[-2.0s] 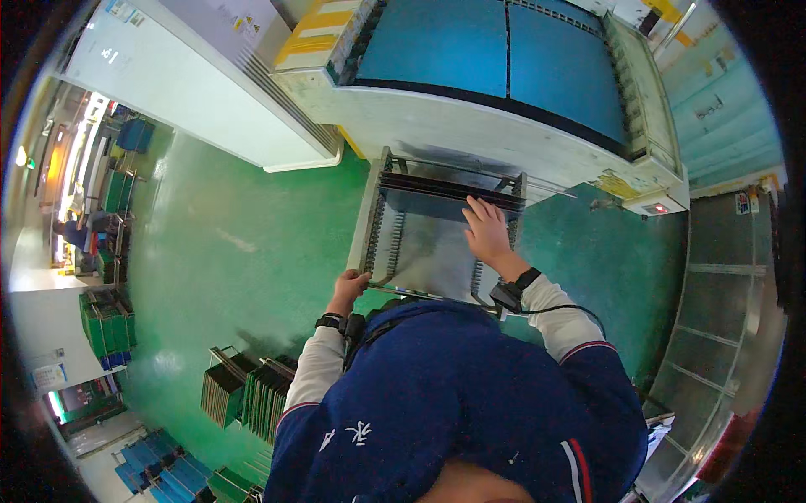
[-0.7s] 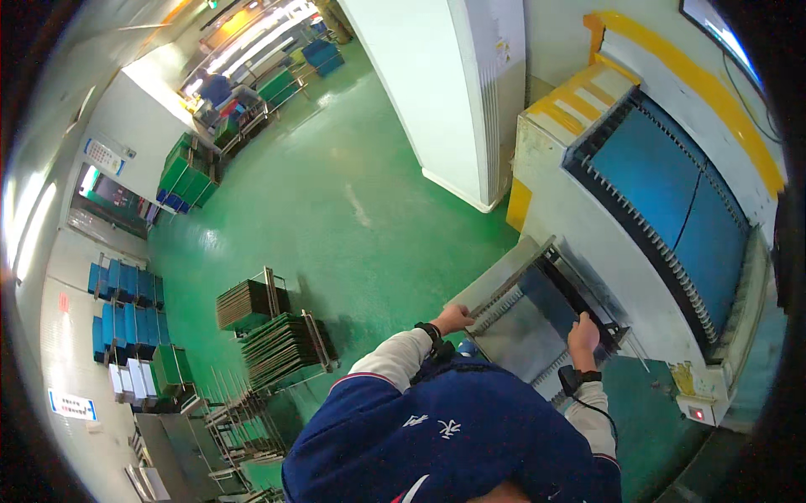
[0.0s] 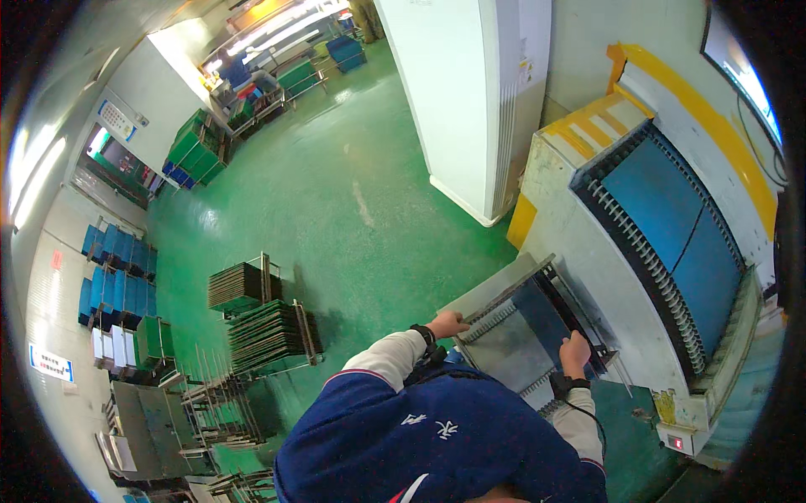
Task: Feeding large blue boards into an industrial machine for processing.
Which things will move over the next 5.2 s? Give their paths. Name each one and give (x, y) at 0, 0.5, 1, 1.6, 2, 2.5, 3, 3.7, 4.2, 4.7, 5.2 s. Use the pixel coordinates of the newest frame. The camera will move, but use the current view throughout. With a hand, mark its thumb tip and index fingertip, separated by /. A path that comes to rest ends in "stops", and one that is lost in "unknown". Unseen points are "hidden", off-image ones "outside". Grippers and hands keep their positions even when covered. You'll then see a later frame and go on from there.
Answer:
large blue board: (545, 322) (543, 320) (542, 320) (543, 322) (543, 321) (543, 322) (550, 325) (618, 308) (607, 291) (609, 295) (615, 291)
left hand: (468, 330)/(460, 325) (465, 330)/(460, 325) (465, 330)/(461, 325) (465, 330)/(461, 324) (465, 330)/(461, 325) (466, 330)/(461, 324) (469, 330)/(463, 326) (487, 311)/(481, 303) (522, 293)/(518, 294) (521, 284)/(515, 286) (521, 273)/(518, 277)
right hand: (566, 341)/(571, 340) (566, 340)/(572, 340) (567, 340)/(572, 340) (565, 340)/(572, 341) (566, 340)/(572, 340) (568, 340)/(574, 339) (572, 341)/(581, 332) (641, 350)/(644, 342) (626, 334)/(619, 332) (606, 368)/(600, 362) (615, 361)/(608, 356)

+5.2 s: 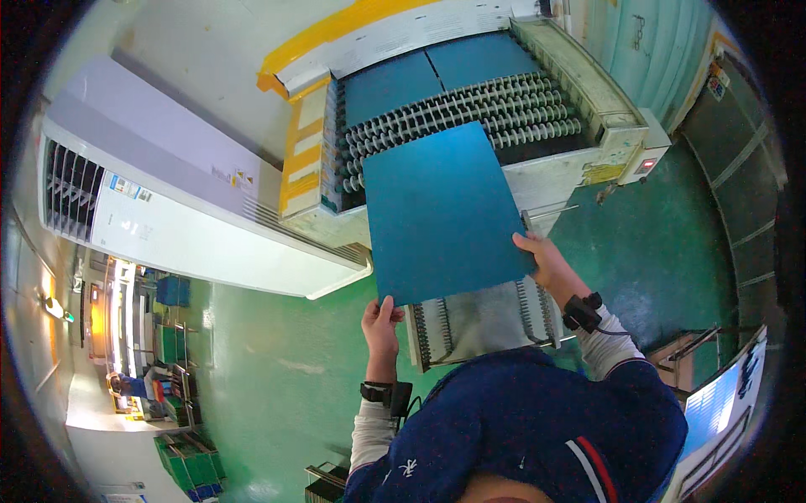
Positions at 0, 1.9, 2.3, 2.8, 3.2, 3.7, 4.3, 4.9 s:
large blue board: (443, 214) (523, 125) (521, 123) (517, 122) (516, 120) (494, 110) stops
large blue board: hidden (415, 155) (414, 154) (411, 152) (411, 151) (388, 137) stops
left hand: (387, 299)/(390, 301) (359, 231)/(363, 234) (359, 229)/(362, 232) (357, 227)/(359, 230) (355, 232)/(358, 233) (388, 314)/(392, 314) (423, 354)/(425, 353) (431, 351)/(427, 355)
right hand: (516, 234)/(509, 237) (556, 169)/(552, 175) (555, 167)/(551, 174) (552, 165)/(546, 171) (548, 161)/(544, 168) (542, 167)/(534, 178) (475, 263)/(469, 249) (487, 257)/(486, 249)

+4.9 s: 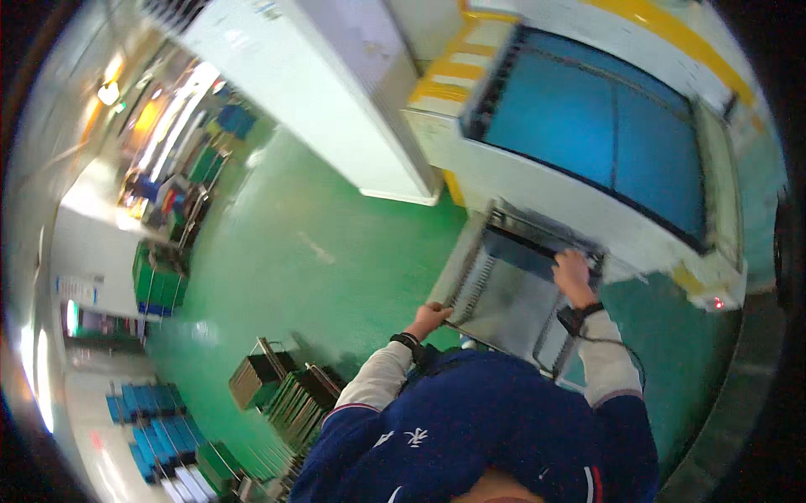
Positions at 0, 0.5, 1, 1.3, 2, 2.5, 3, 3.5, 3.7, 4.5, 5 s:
large blue board: (526, 258) (530, 256) (528, 254) (526, 255) (536, 251) (570, 227) (556, 242) (535, 222) (547, 222) (630, 247) (647, 238)
large blue board: hidden hidden hidden hidden hidden hidden hidden hidden hidden (534, 193) (547, 182)
left hand: (453, 311)/(446, 311) (457, 308)/(450, 310) (457, 308)/(451, 308) (457, 309)/(451, 308) (458, 305)/(456, 306) (455, 303)/(452, 298) (460, 292)/(467, 288) (447, 273)/(457, 268) (443, 268)/(453, 266) (461, 248)/(471, 248) (470, 231)/(479, 232)
right hand: (556, 268)/(560, 261) (561, 264)/(566, 263) (561, 264)/(567, 259) (561, 263)/(567, 260) (570, 258)/(576, 255) (623, 255)/(630, 261) (603, 275)/(598, 274) (586, 250)/(578, 252) (605, 254)/(594, 254) (650, 324)/(648, 315) (655, 317)/(649, 313)

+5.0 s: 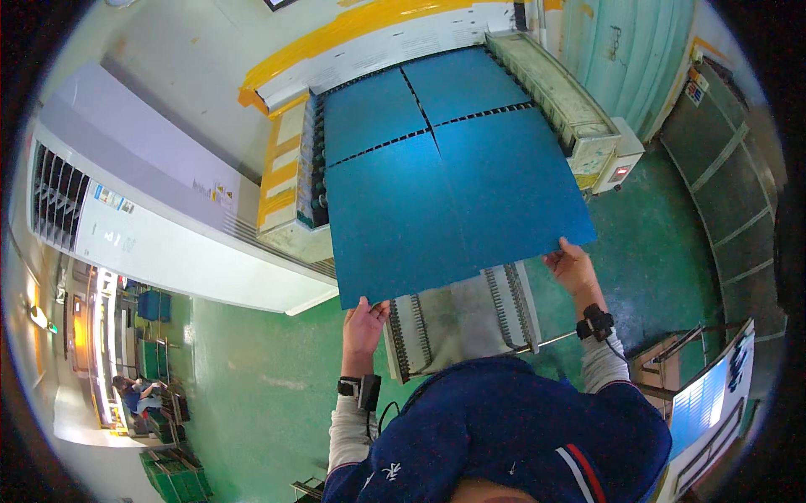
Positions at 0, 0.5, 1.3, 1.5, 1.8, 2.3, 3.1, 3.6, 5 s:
large blue board: (510, 186) (509, 177) (504, 166) (504, 163) (504, 160) (500, 155) (495, 147) (494, 147) (431, 193)
large blue board: (393, 216) (392, 207) (392, 198) (392, 195) (391, 192) (387, 188) (385, 181) (384, 180) (340, 211)
right hand: (568, 236)/(561, 237) (560, 226)/(554, 225) (553, 214)/(547, 211) (553, 212)/(546, 209) (550, 209)/(545, 206) (548, 203)/(543, 202) (544, 194)/(540, 196) (542, 191)/(539, 192) (526, 286)/(530, 292)

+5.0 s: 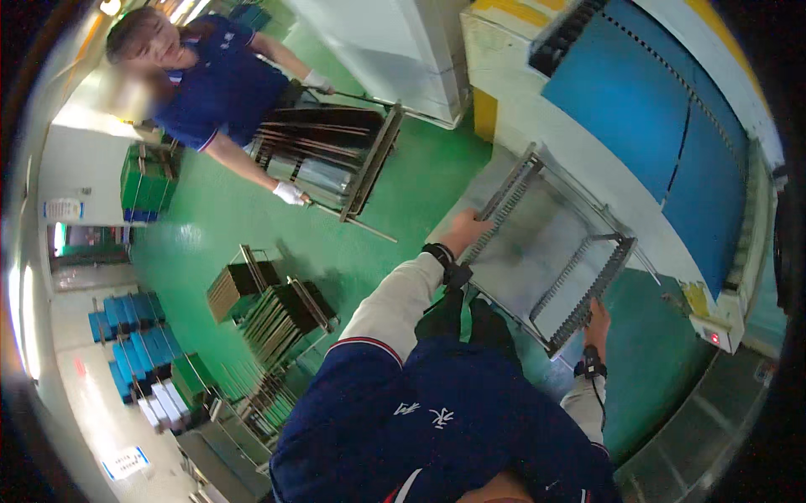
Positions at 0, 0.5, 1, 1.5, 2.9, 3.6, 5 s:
slotted metal board rack: (544, 249) (524, 289) (362, 364) (228, 401) (211, 453) (231, 437) hidden
left hand: (494, 226)/(479, 223) (466, 262)/(459, 251) (329, 349)/(320, 345) (251, 415)/(252, 421) (247, 484)/(251, 485) (273, 464)/(280, 468) (270, 392)/(274, 388)
right hand: (592, 300)/(587, 306) (597, 327)/(603, 333) (536, 389)/(542, 395) (309, 346)/(316, 349) (193, 426)/(192, 420) (219, 406)/(220, 402) (395, 410)/(401, 410)

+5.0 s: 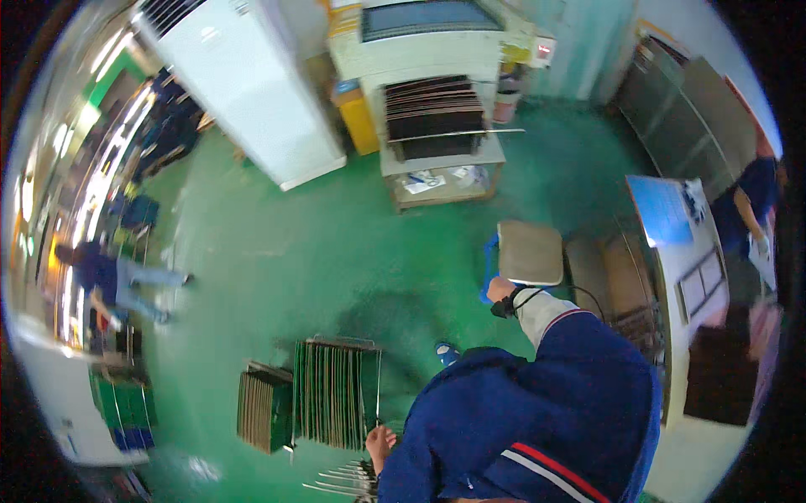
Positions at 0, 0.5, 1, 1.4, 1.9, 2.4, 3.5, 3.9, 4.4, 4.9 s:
left hand: (382, 426)/(382, 425) (380, 407)/(378, 407) (374, 405)/(372, 404) (387, 409)/(384, 407) (423, 398)/(418, 394) (433, 397)/(428, 397) (436, 396)/(436, 392) (448, 383)/(447, 379) (474, 354)/(473, 354) (417, 360)/(418, 371)
right hand: (493, 301)/(497, 297) (483, 341)/(483, 340) (478, 349)/(480, 349) (486, 340)/(490, 339) (515, 312)/(516, 312) (516, 310)/(522, 312) (450, 284)/(454, 284) (433, 275)/(436, 275) (425, 241)/(429, 241) (450, 264)/(451, 262)

